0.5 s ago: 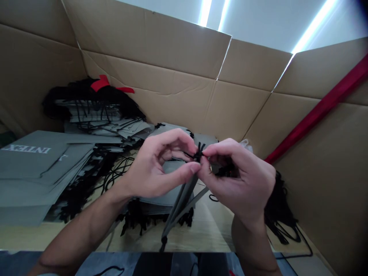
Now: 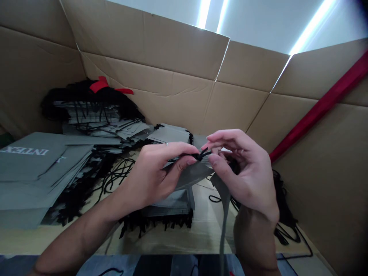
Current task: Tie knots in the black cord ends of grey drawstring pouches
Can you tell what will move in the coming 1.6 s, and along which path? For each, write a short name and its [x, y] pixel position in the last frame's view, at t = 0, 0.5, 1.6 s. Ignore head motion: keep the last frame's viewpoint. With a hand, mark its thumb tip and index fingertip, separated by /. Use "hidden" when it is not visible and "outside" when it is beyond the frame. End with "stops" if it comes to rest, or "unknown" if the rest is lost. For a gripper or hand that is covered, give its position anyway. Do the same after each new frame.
grey drawstring pouch with black cord: [201, 172] [210, 177] [212, 182]
left hand: [197, 157]/[200, 157] [199, 163]/[203, 161] [197, 168]/[196, 177]
right hand: [206, 156]/[208, 143] [204, 159]/[204, 159] [200, 169]/[205, 162]

